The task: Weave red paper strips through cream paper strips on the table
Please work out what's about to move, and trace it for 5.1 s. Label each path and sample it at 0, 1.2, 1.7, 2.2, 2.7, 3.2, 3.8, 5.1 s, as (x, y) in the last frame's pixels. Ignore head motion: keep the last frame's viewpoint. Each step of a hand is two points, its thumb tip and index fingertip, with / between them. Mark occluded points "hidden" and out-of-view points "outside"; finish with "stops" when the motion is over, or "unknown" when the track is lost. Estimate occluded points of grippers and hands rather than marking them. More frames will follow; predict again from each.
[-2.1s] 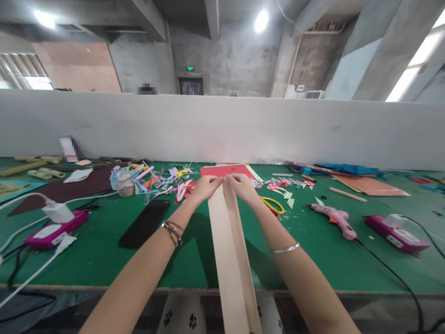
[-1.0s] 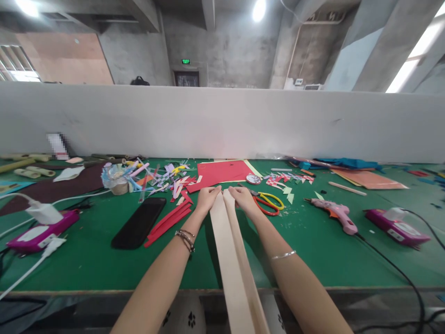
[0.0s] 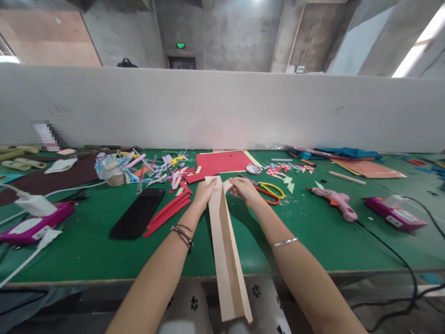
wide cream paper strip: (220, 237) (226, 229) (223, 223) (222, 208) (222, 204) (219, 193) (212, 181) (216, 182)
narrow cream paper strip: (235, 241) (243, 229) (239, 222) (239, 210) (235, 199) (232, 190) (232, 190) (237, 185)
left hand: (216, 179)/(218, 183) (213, 176)/(207, 188) (221, 179)/(220, 188) (214, 177)/(208, 188) (221, 177)/(220, 186) (220, 180)/(213, 190) (214, 175)/(208, 187) (221, 177)/(222, 182)
right hand: (229, 180)/(229, 186) (231, 181)/(235, 190) (236, 173)/(238, 183) (230, 179)/(236, 189) (237, 171)/(240, 182) (231, 179)/(232, 187) (227, 176)/(229, 186) (241, 171)/(246, 182)

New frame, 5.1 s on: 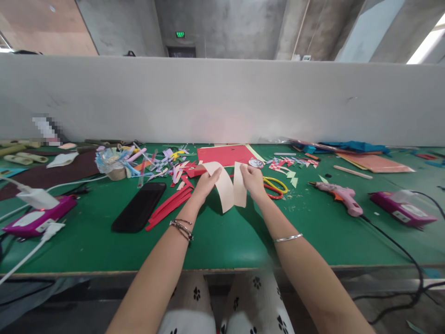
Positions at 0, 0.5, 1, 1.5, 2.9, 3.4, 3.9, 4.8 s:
wide cream paper strip: (217, 176) (214, 172) (208, 169) (212, 171) (215, 174) (207, 172) (206, 177) (219, 184)
narrow cream paper strip: (239, 179) (233, 172) (233, 167) (237, 167) (224, 182) (217, 177) (217, 182) (215, 192)
left hand: (223, 171)/(224, 176) (218, 173)/(220, 175) (211, 169)/(212, 176) (213, 170)/(214, 172) (224, 172)/(228, 173) (218, 167)/(217, 169) (213, 164)/(211, 171) (223, 175)/(215, 185)
right hand: (243, 165)/(248, 176) (232, 169)/(237, 181) (235, 169)/(240, 180) (239, 166)/(244, 176) (221, 178)/(230, 186) (216, 185)/(222, 193) (214, 196)/(218, 197) (220, 189)/(226, 190)

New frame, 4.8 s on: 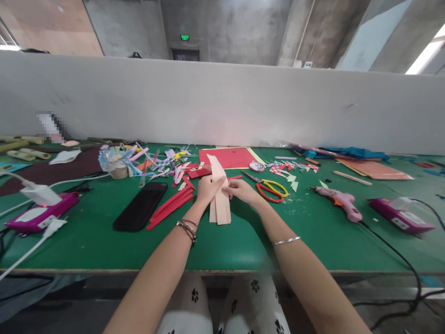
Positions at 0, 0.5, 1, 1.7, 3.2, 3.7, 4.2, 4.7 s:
wide cream paper strip: (220, 186) (219, 194) (228, 201) (223, 179) (219, 168) stops
narrow cream paper strip: (216, 194) (236, 179) (259, 141) (268, 160) (241, 193) (230, 203) (233, 219) (231, 220)
left hand: (224, 177)/(216, 187) (223, 181)/(224, 185) (233, 194)/(236, 196) (223, 168)/(226, 170) (218, 192)/(215, 198) (216, 207)/(219, 200) (209, 215)/(203, 226) (213, 220)/(207, 232)
right hand: (221, 191)/(227, 192) (235, 176)/(235, 176) (256, 148)/(253, 145) (265, 158)/(261, 160) (257, 194)/(248, 191) (250, 201)/(249, 212) (256, 211)/(264, 224) (232, 219)/(230, 226)

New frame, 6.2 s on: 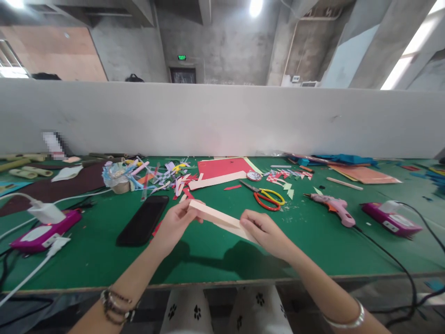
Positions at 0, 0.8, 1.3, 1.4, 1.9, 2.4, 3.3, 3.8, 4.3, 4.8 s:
narrow cream paper strip: (224, 221) (231, 245) (232, 247) (232, 250) (234, 251) (236, 254) (229, 252) (233, 247) (234, 237) (235, 237)
left hand: (202, 207)/(204, 208) (226, 184)/(222, 193) (230, 185)/(226, 197) (229, 186)/(225, 198) (231, 188)/(226, 200) (227, 188)/(224, 198) (227, 187)/(225, 195) (230, 192)/(230, 202) (223, 187)/(222, 197) (228, 191)/(226, 201)
right hand: (240, 220)/(248, 233) (226, 184)/(233, 192) (229, 187)/(234, 196) (227, 188)/(232, 197) (229, 190)/(233, 199) (227, 191)/(231, 201) (227, 190)/(232, 201) (228, 187)/(235, 199) (226, 192)/(234, 202) (226, 191)/(233, 202)

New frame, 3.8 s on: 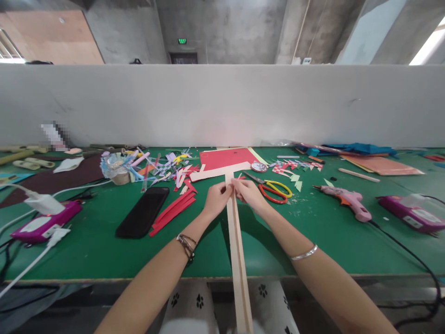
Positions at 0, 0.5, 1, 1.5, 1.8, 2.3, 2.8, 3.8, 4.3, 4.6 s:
narrow cream paper strip: (236, 241) (237, 232) (238, 232) (237, 223) (237, 223) (231, 214) (230, 210) (232, 202) (226, 200) (230, 198)
left hand: (233, 184)/(233, 195) (225, 178)/(224, 189) (231, 183)/(229, 194) (227, 179)/(224, 190) (235, 186)/(237, 195) (229, 179)/(227, 191) (230, 180)/(226, 194) (230, 181)/(226, 193) (228, 180)/(225, 191) (232, 182)/(228, 192)

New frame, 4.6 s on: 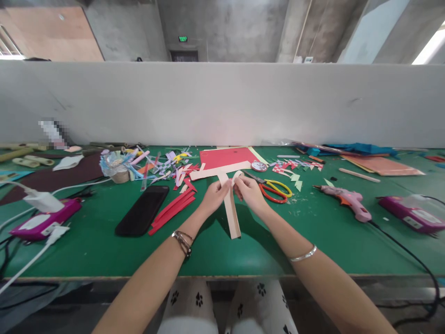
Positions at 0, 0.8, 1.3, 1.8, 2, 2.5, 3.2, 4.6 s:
narrow cream paper strip: (229, 198) (232, 194) (226, 193) (226, 189) (227, 189) (227, 186) (225, 183) (224, 176)
left hand: (232, 181)/(228, 191) (234, 182)/(227, 194) (226, 178)/(218, 193) (229, 182)/(224, 193) (227, 181)/(224, 192) (230, 182)/(227, 192) (228, 181)/(222, 195) (229, 182)/(226, 193)

